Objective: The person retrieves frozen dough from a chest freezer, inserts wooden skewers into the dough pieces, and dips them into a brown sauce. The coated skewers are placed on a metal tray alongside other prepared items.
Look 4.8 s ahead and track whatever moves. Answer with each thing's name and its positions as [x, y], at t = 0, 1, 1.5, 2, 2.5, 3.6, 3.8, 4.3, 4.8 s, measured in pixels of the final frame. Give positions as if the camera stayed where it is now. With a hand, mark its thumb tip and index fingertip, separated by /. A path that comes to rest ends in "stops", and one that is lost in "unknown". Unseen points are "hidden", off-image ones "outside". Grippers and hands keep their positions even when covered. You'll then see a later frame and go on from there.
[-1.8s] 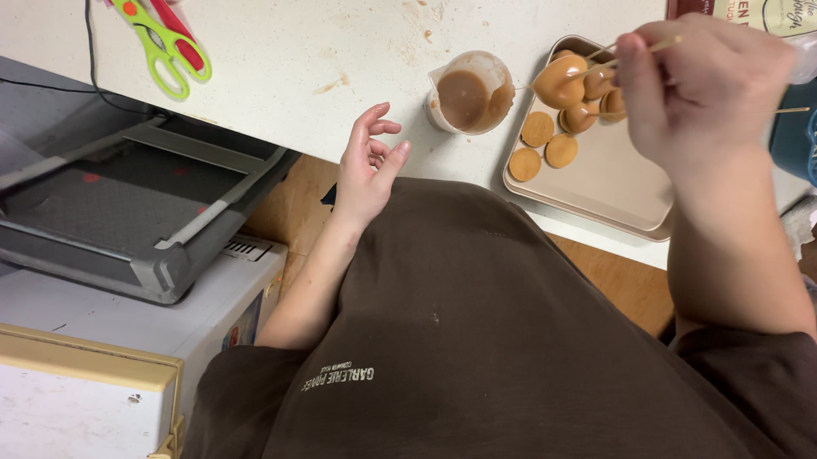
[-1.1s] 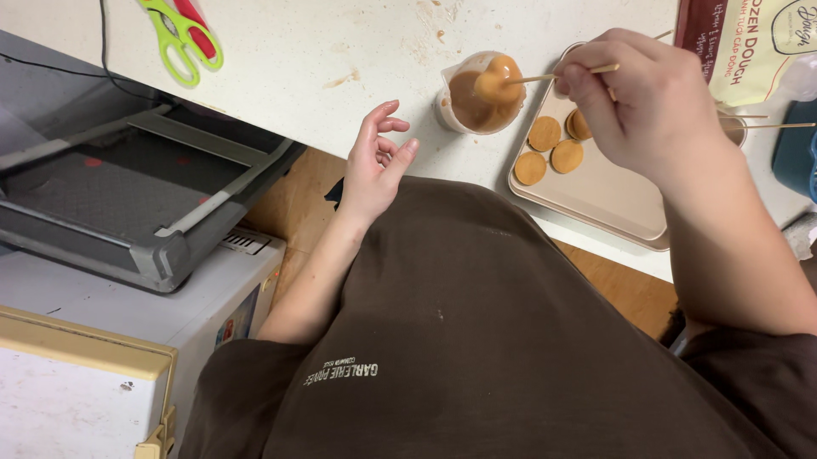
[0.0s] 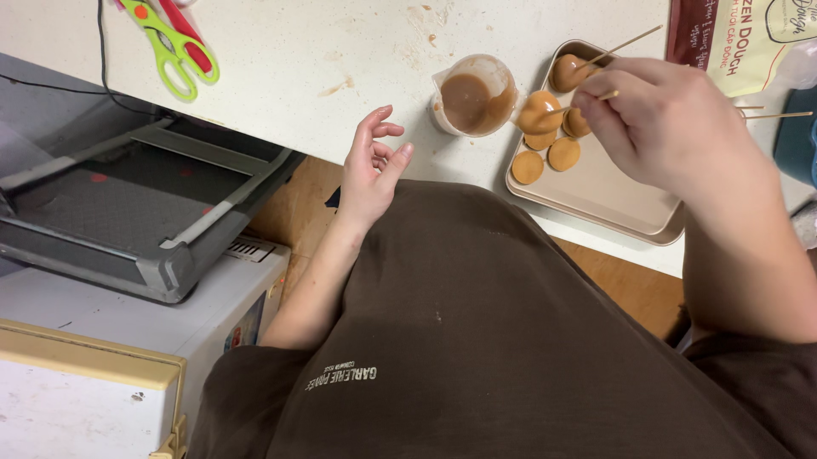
caramel-coated dough on a wooden skewer: [540, 113] [614, 137] [581, 158] [579, 151] [577, 151] [581, 151] [578, 152] [568, 155] [568, 155]
left hand: [408, 150]/[389, 109] [401, 154]/[381, 111] [404, 132]/[380, 84] [404, 134]/[382, 88] [410, 137]/[389, 91] [414, 142]/[398, 97] [416, 142]/[400, 97] stops
right hand: [583, 104]/[592, 97] [743, 135]/[722, 158] [626, 168]/[620, 171] [612, 157]/[609, 162] [605, 155]/[605, 161] [613, 156]/[616, 150] [609, 161]/[619, 152] [569, 181]/[601, 156] [566, 172]/[603, 146]

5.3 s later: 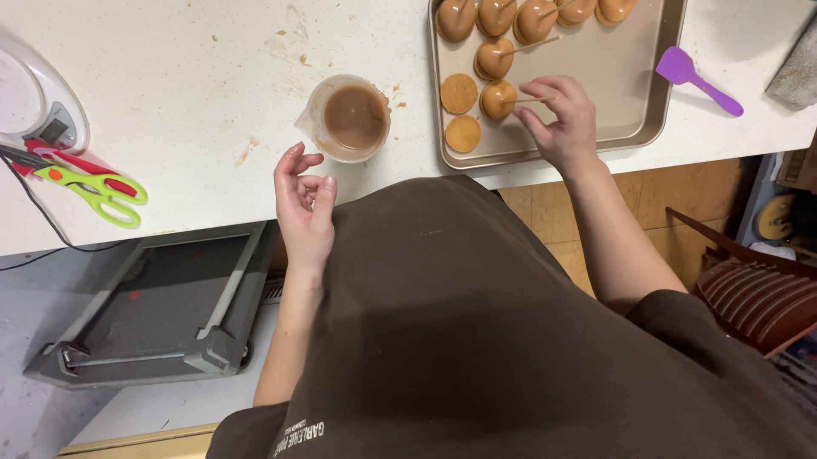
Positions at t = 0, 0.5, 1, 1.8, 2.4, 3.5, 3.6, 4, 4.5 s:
caramel-coated dough on a wooden skewer: [500, 99] [501, 98] [502, 97] [517, 94] [535, 67] stops
round golden cookie: [458, 93] [458, 93] [458, 93] [458, 93] [458, 93] [467, 107] [472, 108] [447, 154] [380, 170]
round golden cookie: [497, 103] [497, 102] [498, 103] [513, 98] [529, 73] stops
left hand: [331, 182]/[298, 146] [331, 181]/[298, 146] [332, 181]/[301, 146] [331, 182]/[300, 147] [332, 183]/[305, 148] [353, 201]/[335, 165] [357, 209]/[339, 170] [406, 171]/[409, 142] [359, 188]/[359, 171]
right hand: [516, 110]/[525, 90] [524, 98]/[521, 97] [519, 103]/[522, 95] [510, 117]/[548, 56] [485, 131]/[492, 113] [462, 125]/[478, 84] [461, 131]/[480, 88] [470, 173]/[447, 124] [421, 165]/[407, 154]

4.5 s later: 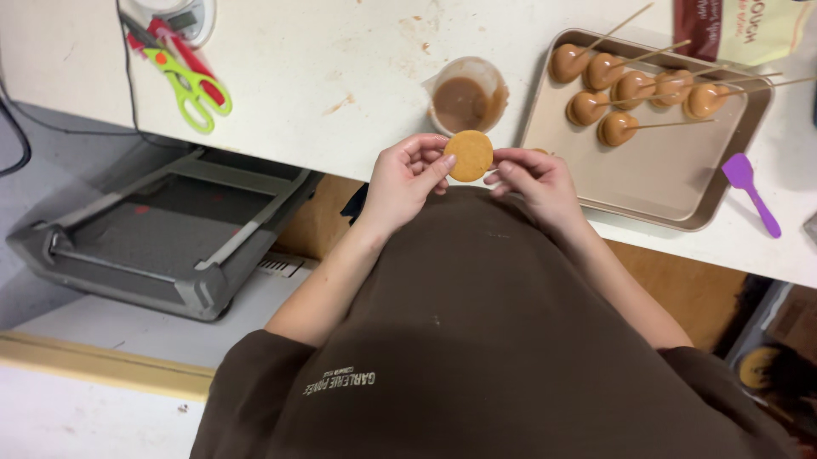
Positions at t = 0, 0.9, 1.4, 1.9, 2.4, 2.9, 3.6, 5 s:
round golden cookie: [468, 156] [468, 156] [462, 157] [464, 154] [467, 155] [471, 151] [471, 151] [572, 169]
left hand: [450, 160]/[453, 147] [442, 174]/[443, 152] [435, 164]/[433, 141] [433, 162]/[430, 137] [434, 162]/[430, 135] [438, 165]/[432, 133] [428, 153]/[424, 133] [373, 140]/[370, 102]
right hand: [504, 165]/[491, 153] [485, 161]/[475, 155] [477, 161]/[468, 156] [477, 160]/[471, 156] [479, 162]/[474, 155] [483, 158]/[479, 153] [483, 158]/[479, 154] [590, 177]/[584, 169]

